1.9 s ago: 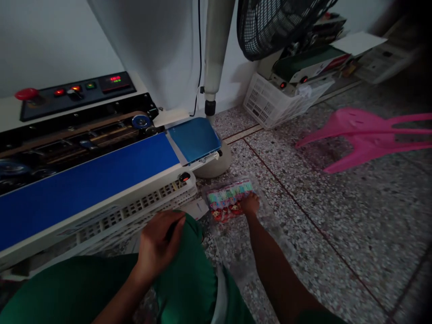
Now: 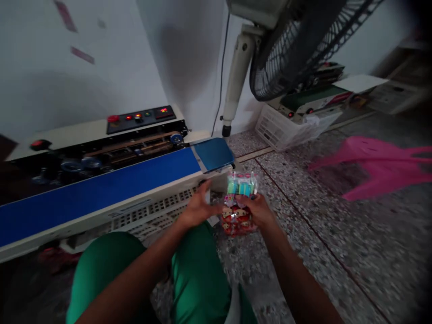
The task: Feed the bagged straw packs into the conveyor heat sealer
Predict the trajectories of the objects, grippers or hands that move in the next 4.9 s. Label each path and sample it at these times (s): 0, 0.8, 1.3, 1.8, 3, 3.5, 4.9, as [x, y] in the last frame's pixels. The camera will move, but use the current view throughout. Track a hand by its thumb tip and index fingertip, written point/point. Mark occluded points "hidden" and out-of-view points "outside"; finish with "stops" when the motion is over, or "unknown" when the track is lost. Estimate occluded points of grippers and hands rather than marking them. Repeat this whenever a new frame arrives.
bunch of bagged straw packs: [239, 203] [132, 160] [129, 160] [116, 164] [122, 165] [126, 167] [129, 166]
bagged straw pack with cartoon girl: hidden hidden hidden [167, 144] hidden [59, 185] hidden
bagged straw pack with cartoon girl: hidden hidden hidden hidden [132, 147] [176, 150] outside
left hand: [223, 209]/[214, 184] [128, 165]/[136, 164] [126, 162]/[134, 162] [118, 164]/[127, 164] [125, 166]/[133, 164] [129, 169]/[133, 169] [132, 169]/[135, 169]
right hand: [237, 196]/[237, 193] [135, 149]/[139, 148] [141, 145]/[142, 146] [182, 136]/[184, 140] [150, 144]/[151, 149] [195, 143]/[197, 145] [185, 145]/[188, 148]

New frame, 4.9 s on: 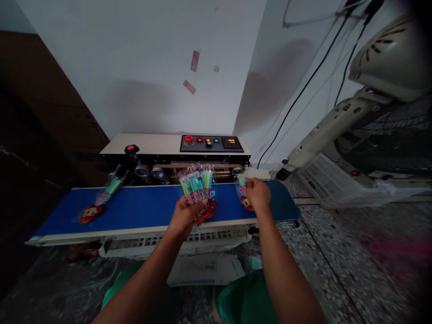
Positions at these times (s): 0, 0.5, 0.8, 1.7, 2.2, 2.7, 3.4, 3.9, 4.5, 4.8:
bagged straw pack with cartoon girl: [244, 193] [201, 196] [159, 199] hidden hidden hidden hidden hidden hidden hidden
bagged straw pack with cartoon girl: hidden [219, 183] [255, 190] [180, 196] [125, 201] [125, 201] hidden hidden hidden hidden
bagged straw pack with cartoon girl: hidden hidden hidden hidden [245, 193] [203, 195] [111, 200] hidden hidden hidden
bagged straw pack with cartoon girl: hidden hidden hidden hidden hidden [208, 193] [241, 188] [244, 191] [185, 196] [185, 196]
bagged straw pack with cartoon girl: hidden hidden hidden hidden hidden hidden [199, 196] [203, 201] [218, 194] [219, 194]
left hand: [209, 200]/[206, 198] [210, 199]/[207, 195] [211, 202]/[207, 197] [212, 200]/[209, 198] [214, 203]/[208, 201] [211, 199]/[210, 201] [211, 198]/[207, 194] [211, 200]/[209, 200] [221, 211]/[220, 207] [221, 208]/[222, 207]
right hand: [249, 181]/[248, 183] [229, 178]/[224, 180] [261, 180]/[258, 181] unknown

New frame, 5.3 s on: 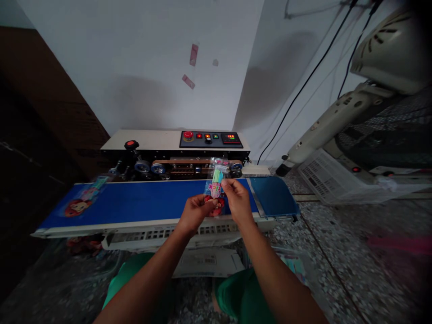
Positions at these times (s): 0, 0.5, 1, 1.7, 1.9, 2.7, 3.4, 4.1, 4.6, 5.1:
bagged straw pack with cartoon girl: [217, 188] [219, 187] [254, 188] [201, 192] [201, 192] [72, 195] [175, 183] [186, 198] [191, 195] [197, 194]
left hand: [220, 202]/[218, 202] [224, 203]/[220, 206] [219, 199]/[216, 196] [157, 191]/[156, 189] [130, 194]/[130, 194] [80, 196]/[80, 199] [142, 184]/[145, 172] [187, 185]/[188, 180] [192, 184]/[194, 180] [198, 186]/[193, 176]
right hand: [224, 182]/[222, 184] [228, 181]/[224, 185] [261, 179]/[259, 180] [242, 173]/[240, 170] [237, 175]/[235, 174] [222, 178]/[221, 176] [197, 191]/[199, 192] [194, 200]/[191, 202] [199, 198]/[195, 201] [202, 198]/[199, 202]

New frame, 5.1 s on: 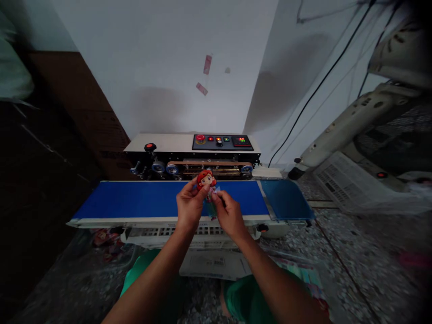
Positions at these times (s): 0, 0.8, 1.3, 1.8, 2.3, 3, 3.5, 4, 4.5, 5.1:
bagged straw pack with cartoon girl: [210, 192] [259, 182] [216, 187] [216, 187] [114, 185] [169, 217] [176, 196] [186, 201] [180, 198] [175, 199]
left hand: [211, 185]/[205, 176] [213, 192]/[196, 175] [181, 181]/[175, 177] [122, 192]/[119, 190] [120, 192]/[118, 191] [147, 221]/[150, 225] [153, 185]/[152, 181] [181, 183]/[176, 162] [166, 180]/[162, 184] [151, 186]/[150, 188]
right hand: [214, 197]/[211, 201] [264, 181]/[263, 185] [257, 174]/[255, 175] [251, 178]/[250, 179] [245, 180]/[246, 180] [186, 213]/[185, 211] [194, 212]/[195, 210] [193, 210]/[192, 211] [195, 220]/[190, 212] [192, 217]/[189, 215]

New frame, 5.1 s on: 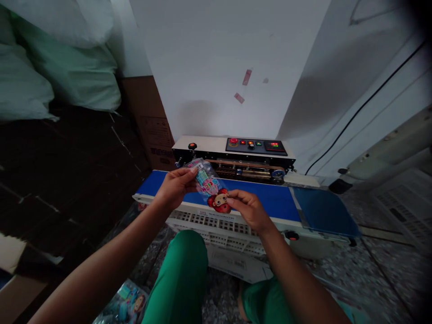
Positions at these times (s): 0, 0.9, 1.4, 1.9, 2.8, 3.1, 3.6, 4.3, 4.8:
bunch of bagged straw packs: hidden hidden hidden [322, 308] [322, 308] [322, 309] [323, 310] [337, 319] [347, 259]
right hand: [227, 200]/[223, 199] [225, 201]/[222, 199] [313, 227]/[307, 223] outside [314, 297]/[326, 307] [308, 295]/[316, 304] [326, 314]/outside outside [348, 266]/[346, 253]

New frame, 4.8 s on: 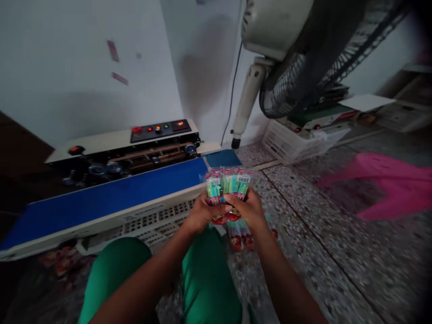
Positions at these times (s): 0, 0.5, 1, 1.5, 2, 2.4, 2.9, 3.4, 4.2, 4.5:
bunch of bagged straw packs: [226, 193] [152, 164] [143, 170] [141, 169] [137, 170] [139, 172] [138, 172] [139, 172] [144, 171] [146, 172]
bagged straw pack with cartoon girl: hidden hidden hidden [174, 153] [207, 164] [186, 168] [186, 168] [186, 168] hidden hidden
bagged straw pack with cartoon girl: hidden hidden hidden hidden hidden hidden [169, 155] [198, 162] [115, 184] [115, 184]
left hand: [232, 208]/[228, 191] [157, 174]/[157, 168] [146, 173]/[148, 173] [150, 172]/[152, 173] [147, 174]/[152, 177] [148, 176]/[153, 179] [148, 176]/[150, 177] stops
right hand: [227, 197]/[230, 189] [164, 157]/[161, 158] [164, 155]/[162, 156] [176, 151]/[176, 152] [208, 155]/[209, 160] [185, 154]/[188, 155] [180, 149]/[179, 154] [204, 154]/[207, 157] [163, 156]/[161, 156] [182, 149]/[182, 151]

